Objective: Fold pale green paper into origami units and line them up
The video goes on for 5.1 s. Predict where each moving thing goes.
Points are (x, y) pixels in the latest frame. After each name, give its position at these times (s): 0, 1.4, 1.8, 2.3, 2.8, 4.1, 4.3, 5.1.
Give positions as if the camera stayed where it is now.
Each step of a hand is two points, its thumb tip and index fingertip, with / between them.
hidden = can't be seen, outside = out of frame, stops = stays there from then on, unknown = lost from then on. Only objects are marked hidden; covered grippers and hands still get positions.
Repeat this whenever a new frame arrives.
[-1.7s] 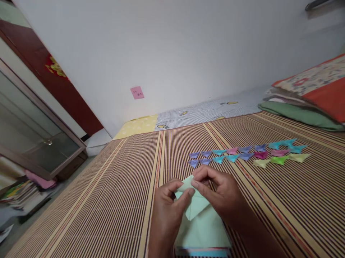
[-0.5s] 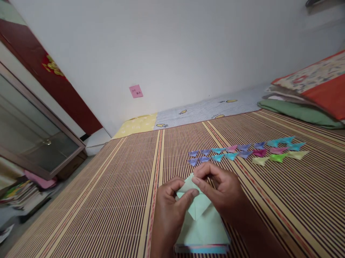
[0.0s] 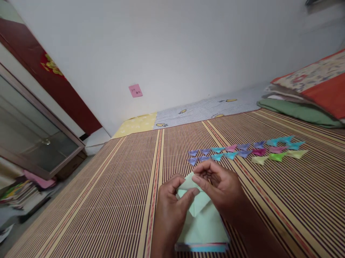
pale green folded origami paper: (194, 196) (194, 191) (194, 190) (197, 192) (198, 193) (192, 186) (193, 187) (199, 191)
left hand: (197, 189)/(195, 195) (196, 182)/(184, 180) (194, 181)/(183, 181) (200, 182)/(191, 188) (201, 188)/(195, 193) (193, 179)/(191, 184) (193, 179)/(192, 182) (201, 182)/(198, 189)
right hand: (194, 176)/(195, 175) (197, 172)/(195, 166) (197, 172)/(195, 164) (197, 170)/(200, 181) (196, 174)/(199, 183) (193, 180)/(194, 183) (193, 182)/(196, 184) (199, 177)/(199, 178)

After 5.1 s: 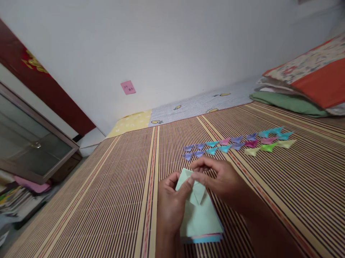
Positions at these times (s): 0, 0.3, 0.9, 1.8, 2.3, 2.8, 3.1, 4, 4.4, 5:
pale green folded origami paper: (192, 186) (196, 191) (197, 191) (189, 183) (194, 190) (189, 193) (197, 201) (181, 181) (178, 180) (180, 177)
left hand: (194, 177)/(191, 184) (201, 180)/(198, 189) (201, 183)/(197, 190) (188, 174)/(187, 177) (197, 180)/(194, 190) (193, 187)/(191, 190) (198, 189)/(200, 197) (176, 170)/(183, 173) (178, 171)/(182, 173) (175, 169)/(182, 172)
right hand: (192, 173)/(192, 173) (191, 172)/(195, 180) (192, 172)/(197, 179) (195, 173)/(201, 181) (191, 174)/(192, 177) (198, 167)/(190, 171) (201, 187)/(194, 186) (198, 178)/(184, 174) (189, 180)/(184, 186) (188, 172)/(191, 180)

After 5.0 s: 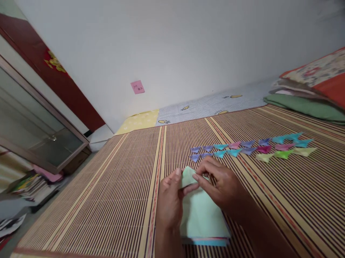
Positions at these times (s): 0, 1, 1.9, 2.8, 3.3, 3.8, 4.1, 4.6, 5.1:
pale green folded origami paper: (188, 177) (189, 176) (191, 179) (192, 182) (196, 180) (197, 178) (198, 178) (188, 179) (187, 176)
left hand: (184, 168)/(190, 171) (196, 174)/(194, 172) (190, 170)/(195, 175) (198, 175)/(201, 176) (208, 185)/(204, 181) (205, 180)/(210, 179) (199, 177)/(208, 183) (196, 179)/(195, 186) (189, 177)/(188, 176)
right hand: (197, 173)/(199, 180) (200, 173)/(204, 180) (197, 172)/(199, 177) (197, 172)/(198, 175) (200, 168)/(201, 176) (201, 166)/(201, 171) (205, 166)/(203, 171) (192, 177)/(192, 173) (188, 181)/(194, 181)

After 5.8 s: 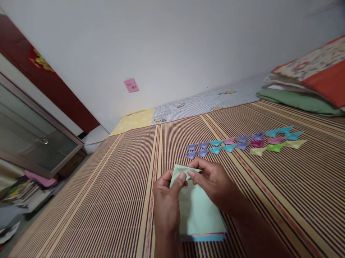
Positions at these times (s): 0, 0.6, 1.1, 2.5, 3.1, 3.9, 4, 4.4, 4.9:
pale green folded origami paper: (183, 173) (181, 173) (196, 174) (187, 173) (194, 169) (192, 170) (191, 169) (179, 170) (182, 165)
left hand: (185, 171)/(184, 181) (185, 171)/(184, 183) (195, 175)/(200, 184) (197, 173)/(197, 175) (194, 175)/(195, 177) (191, 171)/(192, 170) (191, 171)/(192, 170) (187, 171)/(183, 169) (183, 172)/(175, 158)
right hand: (188, 170)/(190, 178) (190, 168)/(191, 174) (196, 160)/(200, 172) (190, 162)/(194, 171) (197, 157)/(198, 168) (195, 157)/(196, 166) (194, 157)/(196, 167) (185, 165)/(187, 158) (188, 169)/(183, 168)

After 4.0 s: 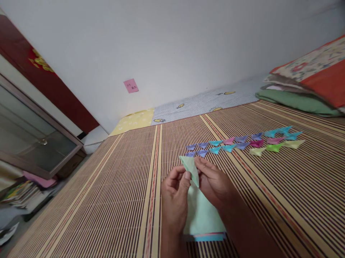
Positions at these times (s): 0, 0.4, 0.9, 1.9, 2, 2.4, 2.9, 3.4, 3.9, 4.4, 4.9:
pale green folded origami paper: (190, 169) (179, 170) (182, 165) (183, 168) (183, 169) (180, 172) (182, 173) (186, 176) (183, 175) (184, 176) (184, 178)
left hand: (191, 171)/(192, 170) (187, 171)/(182, 169) (182, 172)/(174, 158) (183, 171)/(181, 171) (183, 172)/(182, 175) (181, 176)/(175, 170) (179, 176)/(176, 174) (185, 177)/(182, 179) (183, 176)/(178, 173) (176, 171)/(175, 169) (176, 170)/(175, 172)
right hand: (194, 157)/(195, 167) (185, 165)/(186, 158) (187, 169)/(183, 168) (190, 170)/(190, 175) (190, 171)/(189, 175) (187, 170)/(182, 173) (188, 171)/(183, 174) (191, 171)/(184, 169) (191, 171)/(183, 170) (191, 176)/(180, 170) (185, 168)/(184, 171)

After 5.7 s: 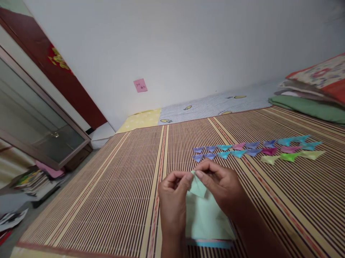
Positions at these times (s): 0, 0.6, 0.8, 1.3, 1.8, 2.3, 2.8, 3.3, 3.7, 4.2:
pale green folded origami paper: (197, 185) (197, 184) (198, 187) (190, 186) (199, 189) (193, 184) (186, 182) (191, 185) (189, 186) (185, 184)
left hand: (191, 172)/(192, 178) (195, 174)/(196, 179) (196, 176)/(197, 184) (195, 178)/(197, 187) (197, 179)/(199, 193) (190, 173)/(193, 183) (185, 171)/(187, 180) (191, 174)/(193, 184) (188, 174)/(190, 183) (184, 172)/(185, 181)
right hand: (196, 171)/(196, 176) (195, 171)/(194, 177) (196, 173)/(197, 178) (195, 176)/(195, 180) (197, 173)/(199, 180) (196, 172)/(199, 179) (198, 184)/(189, 182) (192, 183)/(191, 187) (193, 182)/(193, 188) (188, 186)/(187, 193)

